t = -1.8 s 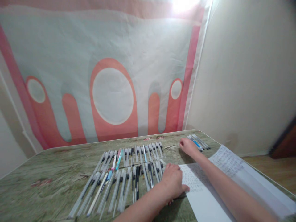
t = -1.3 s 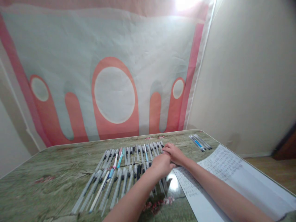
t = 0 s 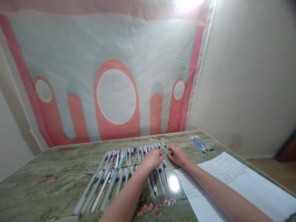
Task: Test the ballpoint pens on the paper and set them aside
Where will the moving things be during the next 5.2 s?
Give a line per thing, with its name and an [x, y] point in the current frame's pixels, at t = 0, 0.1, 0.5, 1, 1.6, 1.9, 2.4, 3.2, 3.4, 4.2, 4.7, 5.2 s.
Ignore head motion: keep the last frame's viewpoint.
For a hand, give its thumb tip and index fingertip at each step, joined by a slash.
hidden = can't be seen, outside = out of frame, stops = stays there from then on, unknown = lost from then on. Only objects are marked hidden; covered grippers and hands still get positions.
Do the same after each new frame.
translucent ballpoint pen: [166, 149] [166, 149] [165, 149] [151, 142] [147, 146] [147, 146] [144, 146] [141, 144] [144, 146] [151, 145] stops
thin ink refill: hidden hidden hidden [167, 148] [167, 150] [168, 149] [164, 144] [163, 149] [161, 147] hidden hidden hidden
left hand: [164, 157]/[163, 159] [163, 157]/[163, 158] [165, 154]/[163, 158] [153, 143]/[155, 143] [147, 144]/[148, 144] [146, 145]/[147, 144] [145, 144]/[145, 144] [145, 144]/[144, 142] [147, 144]/[145, 143] [151, 144]/[152, 144] stops
right hand: [169, 154]/[169, 151] [169, 154]/[169, 151] [170, 151]/[169, 150] [169, 150]/[169, 149] [170, 151]/[173, 154] [171, 153]/[173, 154] [170, 149]/[170, 150] [168, 152]/[169, 152] [170, 149]/[169, 150] [166, 153]/[164, 146] [166, 153]/[164, 149] [168, 152]/[168, 153]

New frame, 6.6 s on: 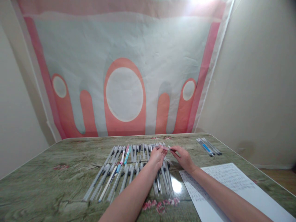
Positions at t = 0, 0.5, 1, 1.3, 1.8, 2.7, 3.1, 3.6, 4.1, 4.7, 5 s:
white paper with handwriting: [231, 194] [231, 194] [231, 194] [231, 194] [231, 194] [231, 194] [231, 194] [231, 194] [231, 194] [231, 200] [222, 188]
translucent ballpoint pen: [161, 147] [161, 147] [162, 147] [162, 147] [162, 147] [162, 146] [162, 147] [163, 146] [177, 143] [194, 140] [209, 159]
left hand: [163, 147]/[161, 146] [163, 146]/[161, 145] [164, 146]/[162, 145] [164, 146]/[162, 145] [165, 146]/[162, 145] [165, 146]/[162, 145] [165, 147]/[163, 145] [165, 146]/[163, 145] [174, 149]/[176, 150] [211, 211]/[196, 178] [202, 198]/[190, 170]
right hand: [173, 153]/[170, 150] [173, 152]/[170, 150] [172, 152]/[172, 152] [172, 152]/[172, 152] [173, 152]/[173, 155] [173, 152]/[172, 153] [173, 152]/[172, 154] [174, 149]/[173, 157] [179, 145]/[173, 141] [192, 138]/[187, 137] [197, 155]/[198, 156]

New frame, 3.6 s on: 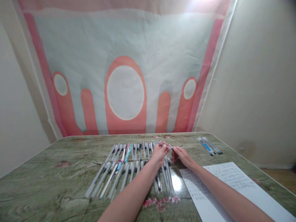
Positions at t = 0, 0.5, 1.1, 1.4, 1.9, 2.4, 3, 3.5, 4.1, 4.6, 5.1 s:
white paper with handwriting: [231, 193] [231, 193] [231, 198] [222, 186] [219, 181] [219, 181] [220, 181] [220, 181] [220, 181] [222, 185] [229, 185]
translucent ballpoint pen: [163, 144] [178, 141] [195, 138] [210, 157] [215, 171] [215, 173] [215, 173] [215, 173] [216, 172] [207, 158] [187, 147]
left hand: [166, 145]/[164, 143] [174, 147]/[176, 149] [212, 209]/[196, 176] [203, 196]/[190, 169] [199, 191]/[188, 167] [200, 192]/[188, 167] [199, 192]/[189, 167] [199, 192]/[189, 166] [199, 192]/[188, 167] [200, 194]/[189, 168] [192, 179]/[188, 172]
right hand: [175, 148]/[173, 155] [180, 144]/[174, 140] [193, 136]/[188, 135] [198, 154]/[199, 155] [204, 170]/[207, 175] [205, 173]/[208, 177] [204, 173]/[207, 177] [205, 173]/[207, 177] [206, 173]/[208, 177] [198, 157]/[198, 161] [184, 143]/[183, 144]

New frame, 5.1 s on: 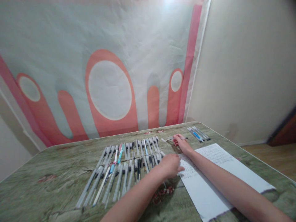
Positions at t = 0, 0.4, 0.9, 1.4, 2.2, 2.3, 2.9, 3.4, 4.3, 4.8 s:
translucent ballpoint pen: [178, 139] [176, 139] [177, 139] [177, 139] [172, 153] [172, 154] [172, 153] [172, 153] [173, 153] [176, 142]
left hand: [183, 169]/[180, 163] [163, 141]/[166, 140] [164, 139]/[165, 139] [166, 140]/[166, 141] [159, 139]/[160, 142] [159, 140]/[160, 142] [159, 140]/[160, 141] [160, 140]/[160, 141] [162, 142]/[161, 139] [161, 140]/[163, 138]
right hand: [174, 135]/[174, 137] [175, 135]/[174, 138] [176, 135]/[175, 137] [176, 134]/[175, 137] [168, 151]/[163, 145] [168, 152]/[163, 146] [168, 151]/[164, 146] [168, 151]/[164, 146] [169, 150]/[164, 145] [173, 139]/[171, 137]

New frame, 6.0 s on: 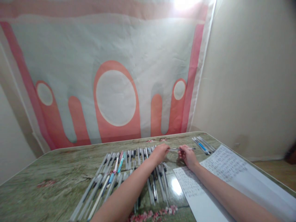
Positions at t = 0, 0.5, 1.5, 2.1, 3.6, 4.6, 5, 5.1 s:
white paper with handwriting: [228, 188] [228, 188] [228, 188] [229, 191] [226, 202] [228, 210] stops
translucent ballpoint pen: [183, 149] [182, 149] [170, 147] [191, 143] [196, 147] stops
translucent ballpoint pen: [167, 183] [167, 183] [167, 183] [167, 183] [167, 183] [168, 190] [169, 181] [169, 179]
left hand: [170, 152]/[172, 151] [170, 151]/[173, 152] [163, 148]/[165, 140] [214, 219]/[192, 184] outside/[193, 197] [168, 180]/[166, 176] [170, 180]/[167, 173] [170, 181]/[168, 172]
right hand: [181, 147]/[181, 149] [180, 147]/[181, 150] [176, 152]/[175, 152] [195, 147]/[196, 150] [167, 152]/[170, 155] [168, 164]/[166, 162] [169, 168]/[168, 165] [170, 169]/[169, 167]

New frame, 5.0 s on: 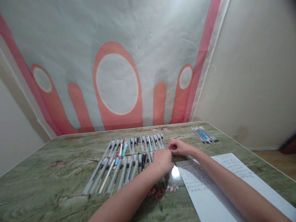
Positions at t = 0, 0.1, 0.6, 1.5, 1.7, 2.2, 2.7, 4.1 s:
translucent ballpoint pen: [171, 164] [171, 162] [172, 153] [172, 153] [172, 152] [162, 134] [145, 129] [150, 134]
left hand: [172, 164]/[169, 157] [171, 164]/[169, 156] [170, 166]/[170, 155] [171, 165]/[172, 156] [171, 166]/[171, 156] [167, 141]/[168, 142] [149, 128]/[150, 129] [153, 132]/[154, 133]
right hand: [170, 153]/[170, 151] [171, 155]/[170, 152] [172, 143]/[172, 144] [173, 142]/[172, 144] [172, 142]/[172, 143] [171, 140]/[170, 143] [170, 140]/[167, 140] [172, 137]/[170, 136]

